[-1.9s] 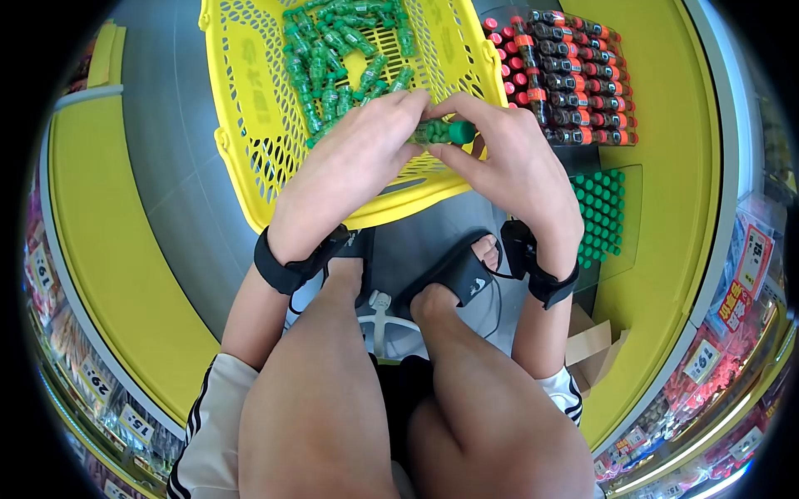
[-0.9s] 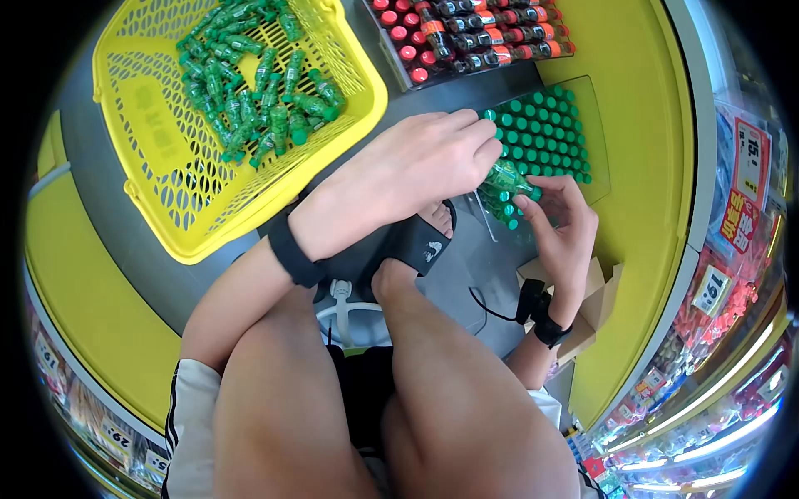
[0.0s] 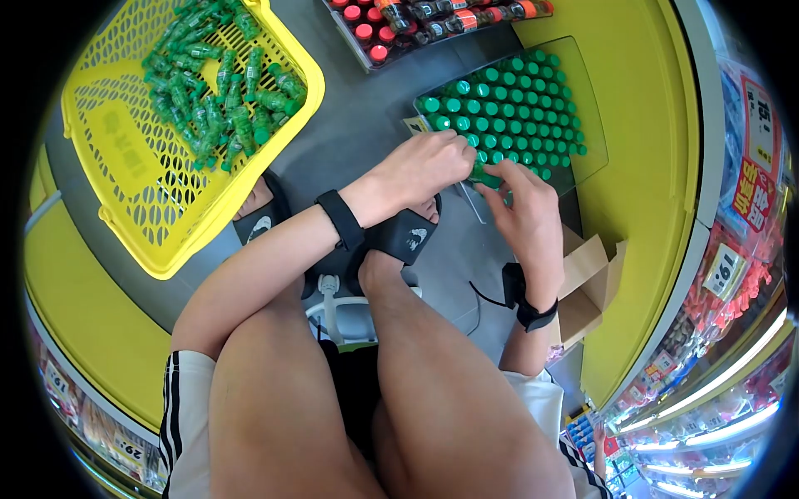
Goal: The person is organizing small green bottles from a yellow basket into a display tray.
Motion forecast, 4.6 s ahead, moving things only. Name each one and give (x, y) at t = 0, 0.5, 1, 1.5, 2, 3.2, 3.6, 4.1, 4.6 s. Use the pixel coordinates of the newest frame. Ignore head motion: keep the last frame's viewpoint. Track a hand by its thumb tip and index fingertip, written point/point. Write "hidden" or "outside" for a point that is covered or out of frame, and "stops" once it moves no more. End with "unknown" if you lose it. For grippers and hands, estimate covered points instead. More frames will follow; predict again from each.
small green bottle: (483, 175) (466, 161) (465, 160) (463, 161) hidden hidden hidden hidden hidden
left hand: (446, 169)/(457, 153) (440, 172)/(452, 154) (435, 184)/(450, 161) (435, 185)/(445, 163) (419, 197)/(441, 159) (146, 83)/(159, 56) (185, 70)/(199, 53) (205, 99)/(231, 80) (199, 85)/(220, 63)
right hand: (479, 182)/(490, 168) (466, 167)/(472, 153) (467, 159)/(469, 152) (466, 160)/(470, 151) (475, 152)/(473, 122) (170, 50)/(168, 38) (215, 37)/(215, 31) (240, 58)/(227, 57) (252, 69)/(241, 61)

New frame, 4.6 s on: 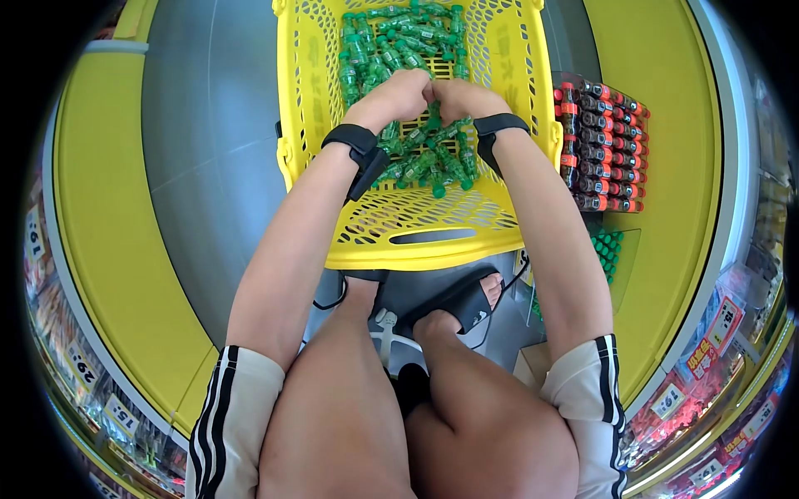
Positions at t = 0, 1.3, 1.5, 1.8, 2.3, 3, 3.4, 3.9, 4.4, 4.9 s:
small green bottle: (433, 110) (426, 112) (431, 104) (445, 119) (508, 164) (589, 307) (568, 310) (551, 303) (544, 296) (541, 294)
left hand: (406, 100)/(428, 95) (407, 121)/(414, 91) (407, 110)/(417, 86) (412, 116)/(434, 91) (478, 160)/(498, 136) (559, 285)/(574, 280) (529, 298)/(558, 291) (536, 296)/(539, 290) (518, 301)/(538, 292) (510, 304)/(538, 289)
right hand: (438, 117)/(428, 98) (445, 107)/(447, 108) (468, 110)/(460, 110) (480, 126)/(476, 127) (541, 191)/(534, 173) (585, 312)/(588, 295) (568, 315)/(575, 309) (547, 307)/(554, 301) (538, 298)/(544, 291) (539, 295)/(546, 291)

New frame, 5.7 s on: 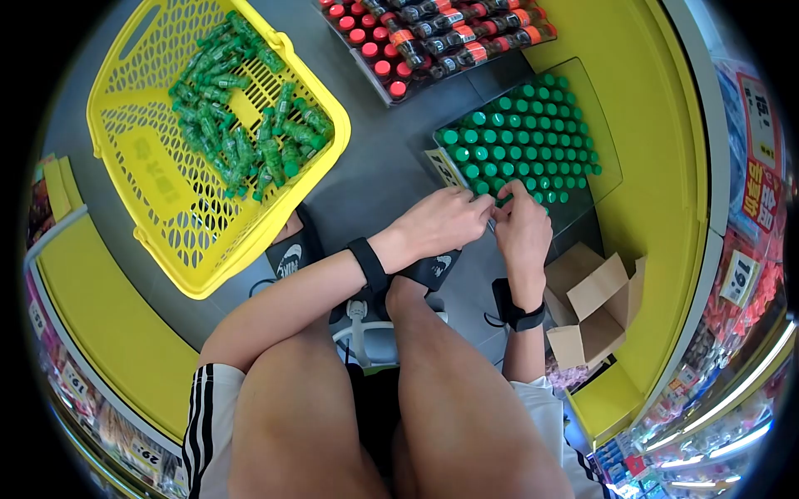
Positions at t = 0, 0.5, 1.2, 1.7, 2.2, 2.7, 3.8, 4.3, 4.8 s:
small green bottle: (231, 81) (231, 81) (231, 81) (231, 81) (238, 81) (248, 87) (270, 98) (258, 98) (235, 139)
left hand: (461, 231)/(476, 206) (463, 215)/(485, 186) (214, 137)/(202, 112) (202, 107)/(193, 93) (217, 104)/(222, 83) (230, 108)/(226, 76) (253, 117)/(252, 104) (227, 125)/(231, 99) (199, 171)/(182, 157)
right hand: (498, 206)/(507, 194) (508, 187)/(490, 157) (271, 124)/(239, 107) (200, 84)/(196, 83) (263, 72)/(255, 76) (264, 96)/(249, 99) (264, 82)/(266, 81) (276, 94)/(268, 83) (253, 119)/(252, 108)

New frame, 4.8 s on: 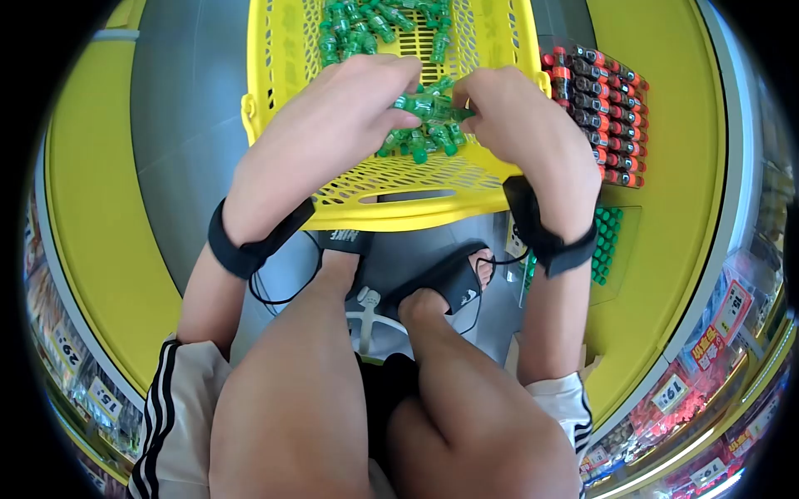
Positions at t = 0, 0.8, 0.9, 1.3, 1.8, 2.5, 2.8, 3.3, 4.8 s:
small green bottle: (431, 107) (576, 236) (583, 258) (579, 306) (556, 296) (544, 289) (543, 284) (544, 284) hidden
left hand: (403, 113)/(399, 85) (538, 240)/(551, 209) (551, 262)/(563, 235) (549, 283)/(560, 280) (528, 289)/(538, 278) (524, 277)/(530, 272) (503, 275)/(531, 270) (500, 277)/(529, 275) (512, 226)/(555, 224)
right hand: (470, 113)/(469, 101) (582, 247)/(584, 226) (588, 267)/(588, 251) (576, 311)/(582, 305) (549, 298)/(557, 295) (528, 287)/(538, 280) (528, 284)/(538, 279) (532, 282)/(539, 279) (555, 231)/(562, 224)

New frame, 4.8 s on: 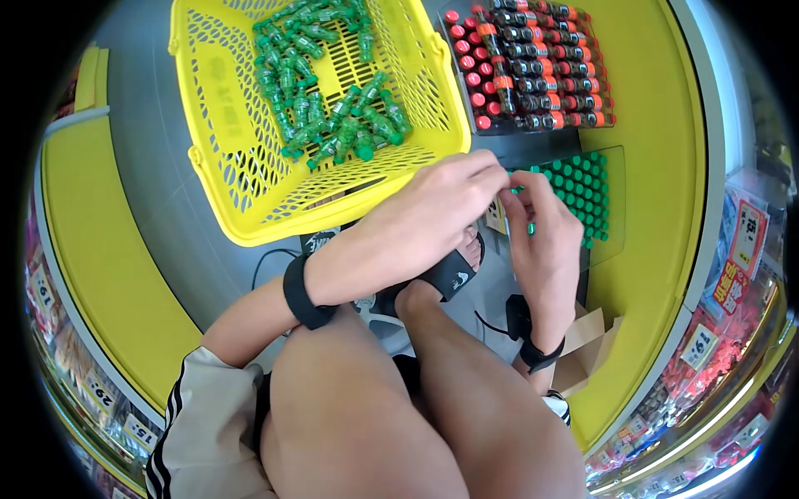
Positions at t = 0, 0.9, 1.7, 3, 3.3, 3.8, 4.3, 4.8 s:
small green bottle: (366, 46) (366, 46) (369, 51) (361, 69) (354, 77) (359, 93) (413, 128) (529, 215)
left hand: (447, 198)/(492, 184) (299, 80)/(329, 70) (351, 85)/(376, 62) (322, 80)/(330, 74) (311, 90)/(321, 83) (303, 110)/(319, 96) (371, 137)/(382, 107) (499, 203)/(516, 188)
right hand: (500, 192)/(506, 183) (352, 60)/(354, 57) (377, 44)/(358, 36) (369, 59)/(375, 62) (379, 73)/(381, 74) (382, 95)/(388, 85) (436, 137)/(439, 124) (536, 230)/(545, 213)

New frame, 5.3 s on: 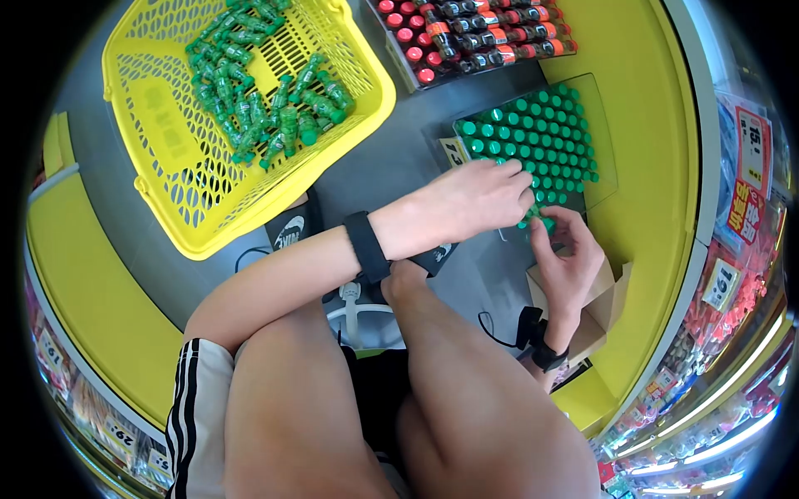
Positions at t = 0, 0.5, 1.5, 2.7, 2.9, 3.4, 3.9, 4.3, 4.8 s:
small green bottle: (534, 215) (530, 234) (508, 224) (512, 221) (514, 217) hidden hidden hidden hidden
left hand: (489, 211)/(515, 195) (486, 240)/(517, 218) (468, 236)/(488, 224) (472, 234)/(488, 222) (475, 230)/(492, 218) (461, 202)/(476, 186) (348, 140)/(361, 118) (246, 92)/(249, 80) (263, 96)/(267, 97)
right hand: (532, 223)/(544, 209) (528, 237)/(535, 226) (511, 223)/(515, 214) (514, 222)/(518, 213) (519, 220)/(522, 211) (501, 191)/(502, 178) (401, 128)/(391, 112) (272, 82)/(270, 76) (243, 40)/(244, 33)

